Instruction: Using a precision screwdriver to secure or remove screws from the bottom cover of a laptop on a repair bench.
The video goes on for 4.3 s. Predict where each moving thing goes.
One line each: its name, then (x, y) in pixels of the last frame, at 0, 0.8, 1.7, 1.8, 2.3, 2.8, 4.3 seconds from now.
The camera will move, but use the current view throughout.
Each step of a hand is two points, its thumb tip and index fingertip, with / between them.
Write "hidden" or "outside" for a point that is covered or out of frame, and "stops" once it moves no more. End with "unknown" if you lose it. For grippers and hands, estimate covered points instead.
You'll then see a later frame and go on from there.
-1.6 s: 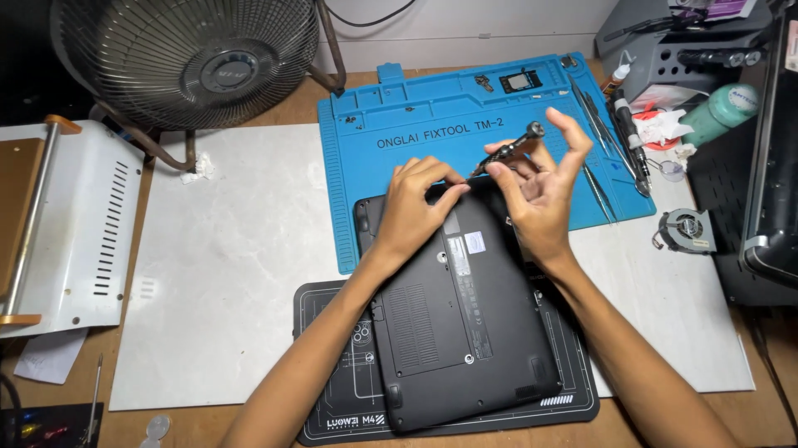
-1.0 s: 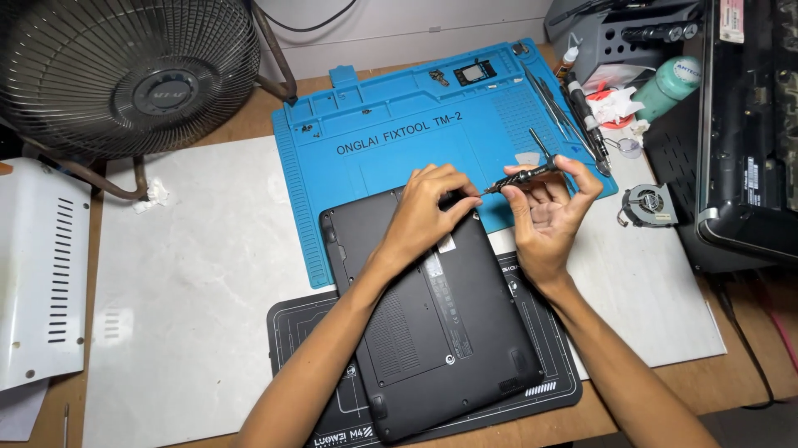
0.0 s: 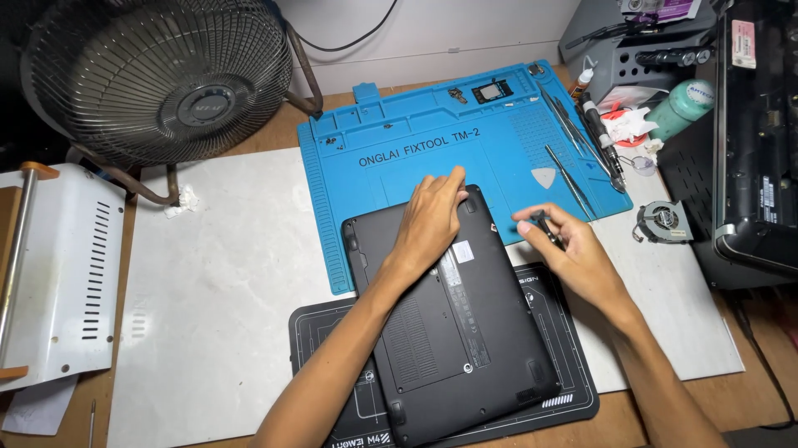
black laptop: (448, 315) (446, 313) (362, 281) stops
black precision screwdriver: (547, 229) (538, 281) (462, 211) (458, 211) (461, 216) (472, 196) (490, 173)
left hand: (464, 196)/(462, 199) (439, 196)/(456, 171) (265, 157)/(268, 156) (268, 162)/(267, 153) (278, 169)/(259, 149) (282, 169)/(284, 166) (448, 197)/(448, 195)
right hand: (520, 226)/(512, 212) (511, 293)/(507, 258) (445, 247)/(449, 231) (439, 248)/(444, 231) (441, 254)/(446, 233) (458, 208)/(449, 201) (475, 178)/(495, 161)

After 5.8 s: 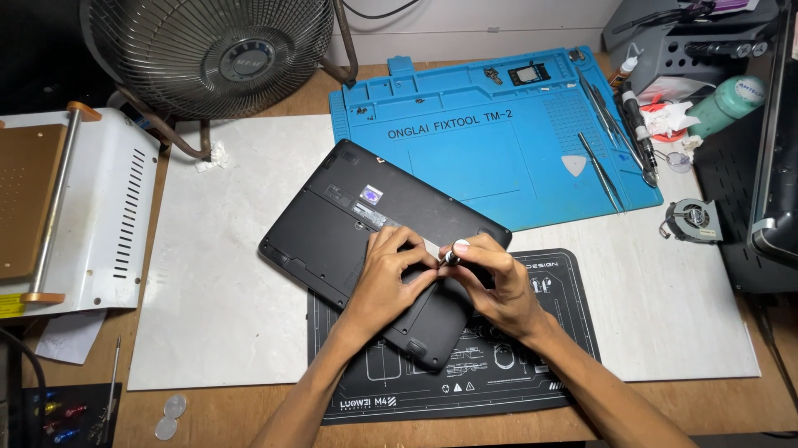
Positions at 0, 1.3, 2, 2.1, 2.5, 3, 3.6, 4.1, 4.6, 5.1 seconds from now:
right hand: (447, 270)/(456, 250) (443, 272)/(448, 254) (443, 274)/(449, 260) (446, 275)/(454, 260) (443, 273)/(449, 259) (442, 276)/(438, 258) (440, 277)/(441, 260) (440, 274)/(436, 254) (443, 278)/(448, 260) (441, 281)/(442, 265)

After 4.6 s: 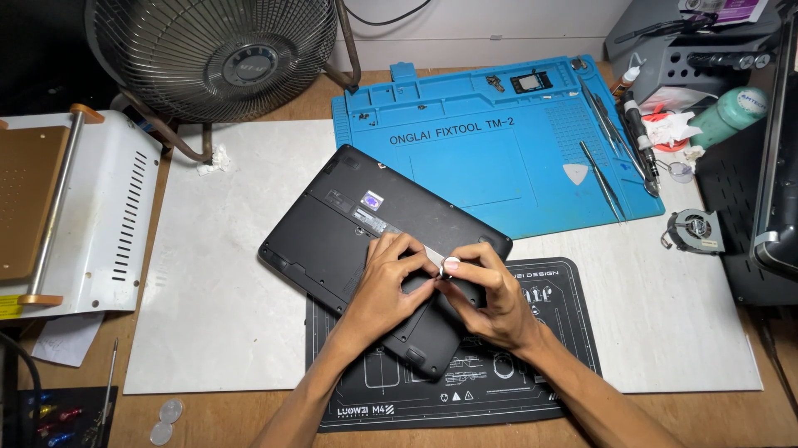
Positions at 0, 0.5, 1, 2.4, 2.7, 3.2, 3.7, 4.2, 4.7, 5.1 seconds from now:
black precision screwdriver: (446, 269) (443, 271) (442, 269) (444, 269) (439, 270) (439, 268) (455, 248) (477, 112) (486, 109) (484, 110)
left hand: (434, 283)/(435, 281) (434, 284)/(435, 280) (434, 284)/(432, 281) (435, 286)/(434, 279) (435, 287)/(433, 281) (436, 286)/(431, 282) (435, 267)/(435, 264) (437, 132)/(438, 135) (417, 108)/(429, 101) (411, 110)/(422, 98)
right hand: (444, 285)/(448, 267) (442, 288)/(442, 272) (440, 283)/(436, 268) (439, 282)/(441, 268) (437, 285)/(433, 271) (438, 285)/(432, 267) (447, 259)/(446, 236) (474, 111)/(476, 99) (482, 108)/(484, 99) (481, 107)/(483, 100)

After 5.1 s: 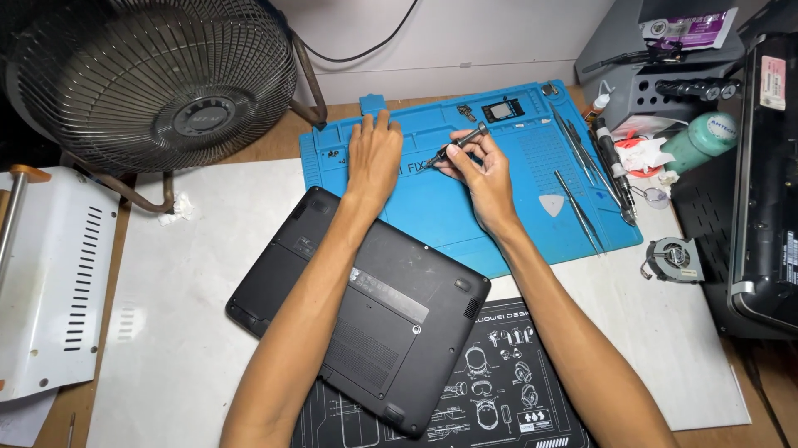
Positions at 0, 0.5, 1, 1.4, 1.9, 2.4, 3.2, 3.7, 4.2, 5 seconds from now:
black precision screwdriver: (454, 147) (453, 148) (452, 149) (452, 148) (457, 148) (471, 176) (464, 178) (473, 178) (527, 238) (508, 260)
left hand: (381, 145)/(392, 133) (379, 144)/(390, 131) (392, 146)/(391, 133) (395, 144)/(392, 133) (399, 163)/(406, 166) (422, 206)/(420, 197) (422, 205)/(420, 196) (435, 211)/(434, 202) (489, 268)/(495, 248) (486, 283)/(495, 256)
right hand: (450, 145)/(452, 136) (449, 145)/(450, 134) (449, 145)/(450, 135) (450, 145)/(450, 135) (455, 145)/(455, 134) (469, 176)/(468, 163) (460, 179)/(462, 163) (463, 184)/(468, 165) (519, 250)/(541, 220) (501, 272)/(522, 250)

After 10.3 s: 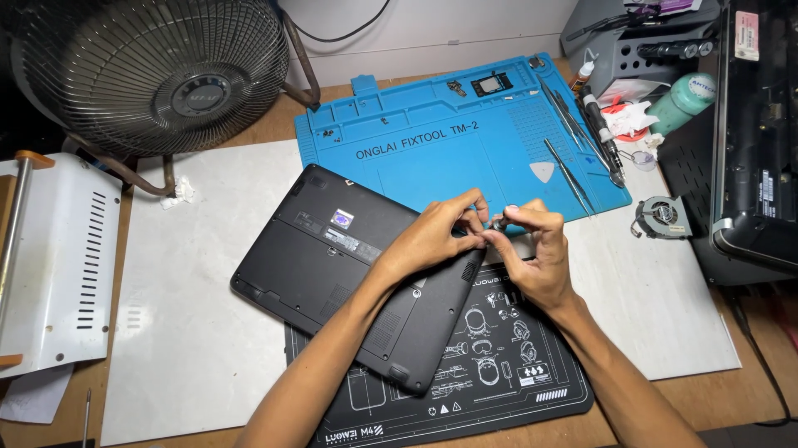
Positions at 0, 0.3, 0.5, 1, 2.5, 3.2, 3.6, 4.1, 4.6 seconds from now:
black precision screwdriver: (501, 223) (496, 219) (503, 223) (498, 220) (499, 220) (499, 209) (474, 159) (435, 116) (434, 115)
left hand: (483, 250)/(484, 222) (480, 247)/(486, 219) (480, 249)/(485, 221) (482, 249)/(485, 222) (481, 249)/(485, 223) (479, 243)/(487, 217) (437, 191)/(443, 176) (385, 123)/(386, 119) (379, 122)/(383, 126)
right hand: (491, 235)/(512, 210) (497, 230)/(506, 201) (491, 236)/(516, 209) (494, 228)/(506, 200) (497, 228)/(511, 201) (489, 224)/(502, 185) (460, 168)/(463, 149) (428, 116)/(431, 104) (428, 116)/(429, 104)

